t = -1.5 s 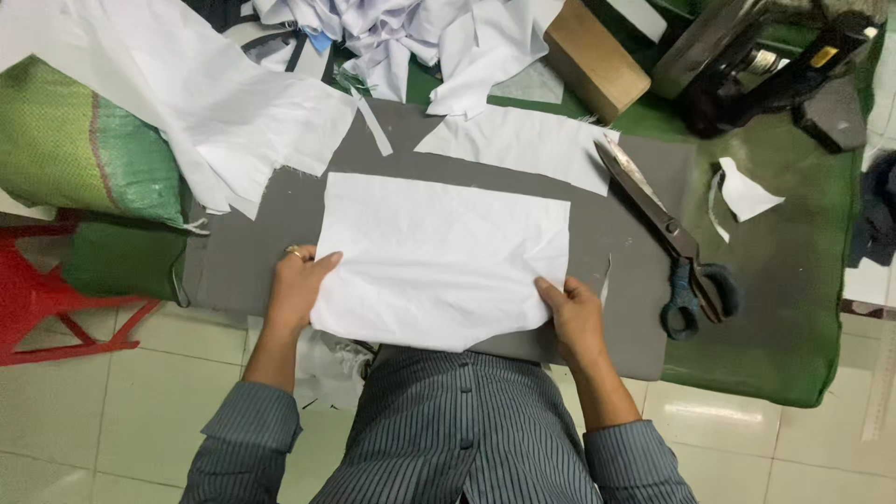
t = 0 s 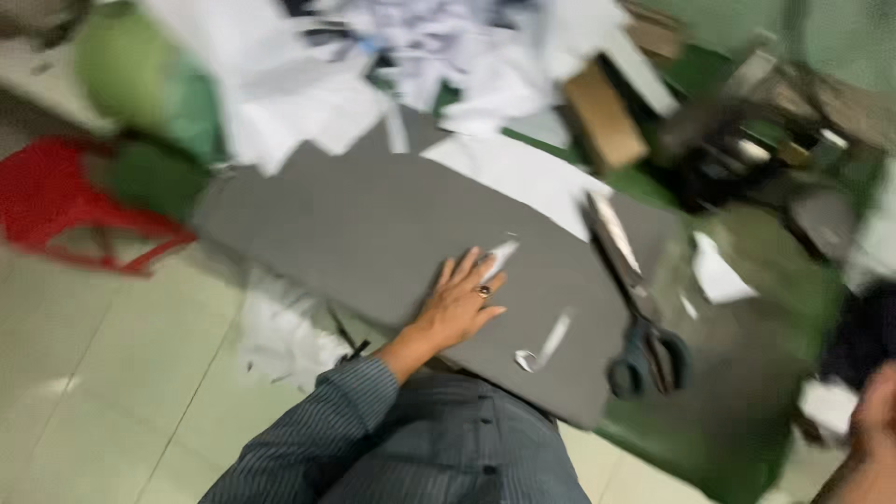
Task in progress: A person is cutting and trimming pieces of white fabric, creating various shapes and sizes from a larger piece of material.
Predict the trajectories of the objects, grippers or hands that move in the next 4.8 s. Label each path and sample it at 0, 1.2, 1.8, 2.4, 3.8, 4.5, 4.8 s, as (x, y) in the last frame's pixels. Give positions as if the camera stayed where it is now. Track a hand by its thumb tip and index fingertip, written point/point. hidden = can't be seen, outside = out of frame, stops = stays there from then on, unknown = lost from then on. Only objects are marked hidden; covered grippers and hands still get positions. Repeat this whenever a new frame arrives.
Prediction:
long irregular white fabric remnant: (518, 175) hidden (631, 203) (315, 222) (309, 226) (307, 241) (304, 229)
thin curled white fabric scrap: (547, 344) (547, 344) (547, 344) (547, 344) (577, 478) hidden hidden
left hand: (502, 315)/(504, 280) (383, 172)/(376, 166) (446, 190)/(454, 179) (297, 263)/(303, 245) (406, 256)/(398, 251) (377, 265)/(375, 269) (418, 241)/(408, 232)

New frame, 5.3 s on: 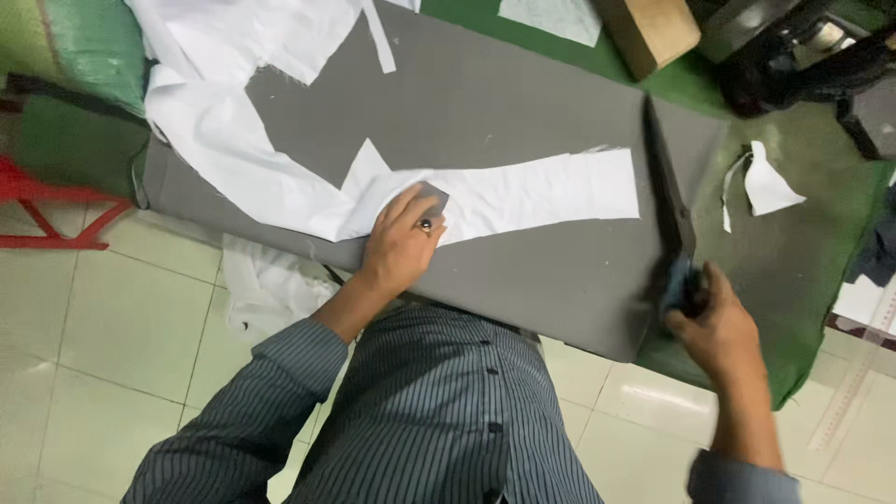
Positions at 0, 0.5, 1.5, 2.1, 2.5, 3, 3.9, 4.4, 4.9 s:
large tailor's scissors with blue handles: (678, 231) (501, 363) (482, 305) (648, 334) (598, 335) (605, 381) (553, 335) (558, 346) (544, 315)
long irregular white fabric remnant: (308, 203) (297, 199) (245, 143) stops
short rectangular white fabric strip: hidden hidden (540, 192) (530, 188) (469, 143) (473, 184) (466, 174) stops
left hand: (444, 227)/(436, 230) (447, 259)/(444, 236) (294, 84)/(285, 82) (444, 198)/(454, 187) (496, 226)/(494, 225) (490, 273)/(502, 268) (514, 264)/(521, 273) (515, 264)/(519, 275) (515, 272)/(522, 279)
right hand: (665, 318)/(694, 286) (514, 453)/(514, 463) (494, 380)/(502, 382) (613, 403)/(610, 382) (594, 405)/(589, 382) (630, 463)/(625, 466) (564, 415)/(560, 394) (573, 433)/(580, 426) (558, 399)/(554, 382)

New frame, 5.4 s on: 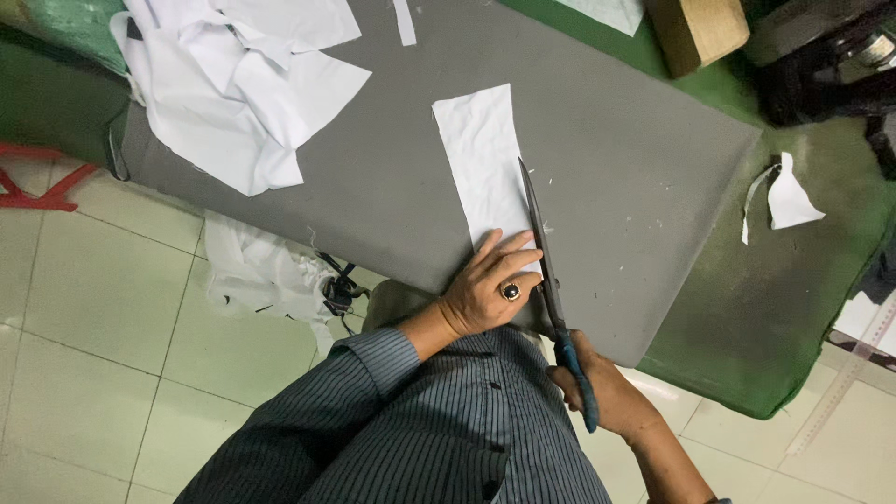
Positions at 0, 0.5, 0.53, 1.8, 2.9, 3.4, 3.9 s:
large tailor's scissors with blue handles: (552, 291) (543, 260) (542, 260) (599, 179) (609, 166) (601, 167) (745, 245)
long irregular white fabric remnant: (245, 123) (245, 123) (245, 123) (245, 123) (245, 123) (229, 99) (427, 200)
short rectangular white fabric strip: (486, 176) (484, 176) (483, 176) (490, 174) outside hidden hidden
left hand: (524, 277)/(534, 285) (535, 284)/(533, 285) (535, 285)/(533, 286) (519, 281)/(524, 280) (530, 275)/(543, 231) (328, 149)/(282, 103) (504, 257)/(500, 252)
right hand: (555, 376)/(568, 373) (546, 349)/(549, 341) (547, 349)/(549, 342) (621, 269)/(629, 222) outside (595, 191)/(621, 171) (672, 228)/(699, 203)

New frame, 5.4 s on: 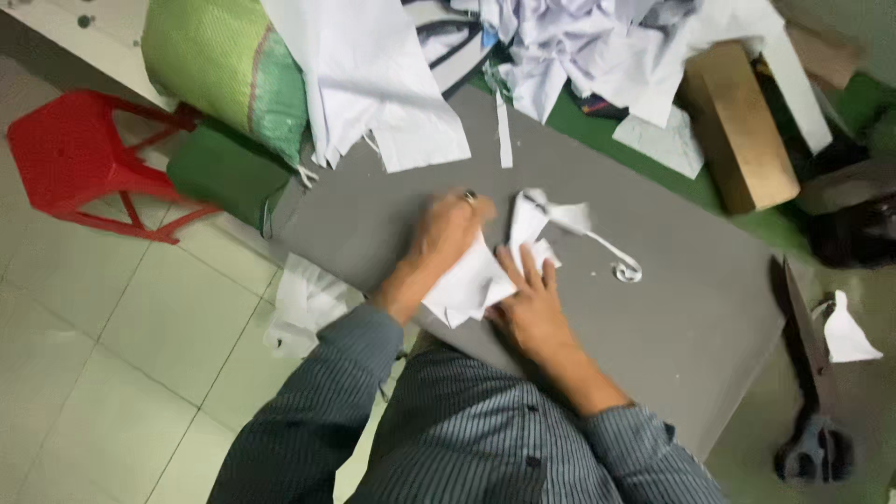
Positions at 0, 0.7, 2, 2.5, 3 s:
long irregular white fabric remnant: (483, 269) (656, 138) stops
large white fabric sheet: (367, 77) (473, 185) (554, 189) (529, 238) (509, 247)
left hand: (486, 212)/(488, 204) (611, 347)/(610, 341) unknown
right hand: (497, 310)/(494, 283) (601, 307)/(599, 298) (831, 407)/(860, 382) (709, 403)/(710, 379) (716, 408)/(725, 401)

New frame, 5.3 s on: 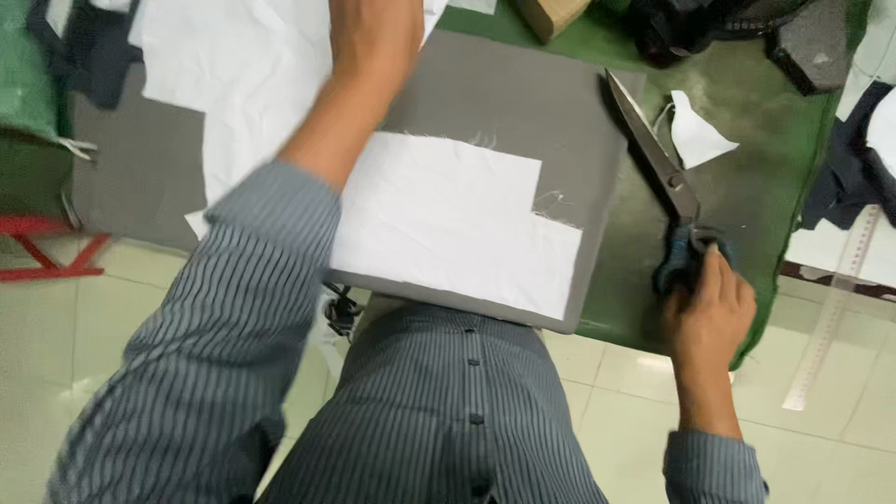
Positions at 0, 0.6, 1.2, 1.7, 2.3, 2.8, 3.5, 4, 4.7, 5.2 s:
large tailor's scissors with blue handles: (678, 189) (573, 370) (469, 401) (467, 390) (462, 325) (431, 314) (345, 314) (283, 303) (428, 198) (418, 142)
pointed white fabric offcut: hidden hidden hidden hidden hidden hidden hidden (255, 256) (74, 171) (158, 115)
left hand: (387, 8)/(390, 7) (495, 274)/(492, 267) (488, 311)/(497, 303) (489, 309)/(485, 313) (492, 307)/(494, 307) (374, 289)/(380, 309) (314, 291)/(292, 283) (278, 285)/(245, 271) (17, 175)/(8, 192) (319, 185)/(262, 153)
right hand: (689, 296)/(713, 254) (564, 465)/(560, 432) (458, 447)/(460, 435) (470, 438)/(469, 424) (483, 378)/(486, 364) (536, 349)/(534, 355) (458, 336)/(462, 327) (407, 322)/(411, 318) (518, 253)/(525, 242) (522, 185)/(511, 164)

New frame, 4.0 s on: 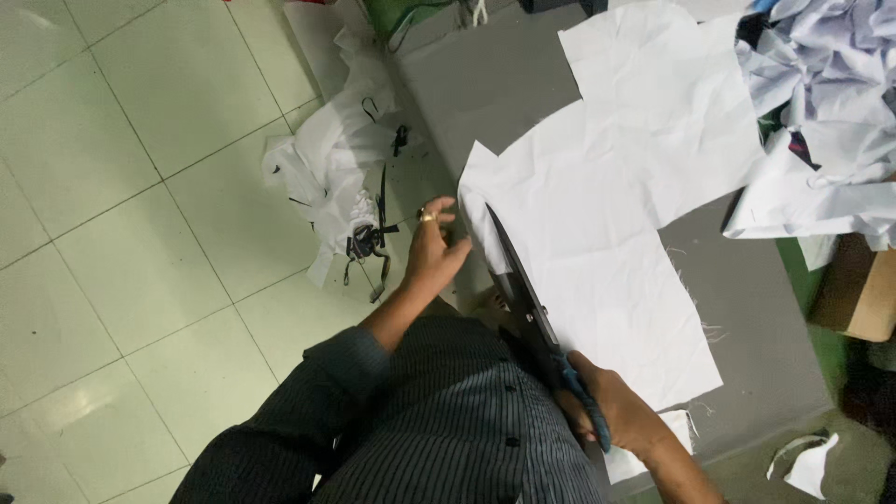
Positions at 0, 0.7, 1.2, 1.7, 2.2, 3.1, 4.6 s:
large tailor's scissors with blue handles: (538, 319) (671, 351) (688, 305) (674, 266) (657, 280) (473, 304) (427, 208)
pointed white fabric offcut: (476, 210) (471, 28) (541, 48) stops
left hand: (468, 248)/(453, 209) (471, 9)/(449, 11) (596, 236)/(589, 171) (598, 233)/(589, 166) (593, 253)/(627, 188) (554, 94)/(566, 101) (475, 150)/(490, 142)
right hand: (558, 399)/(565, 399) (676, 437)/(681, 431) (714, 391)/(708, 360) (695, 348)/(686, 308) (633, 360)/(651, 308) (418, 348)/(428, 333) (350, 242)/(358, 239)

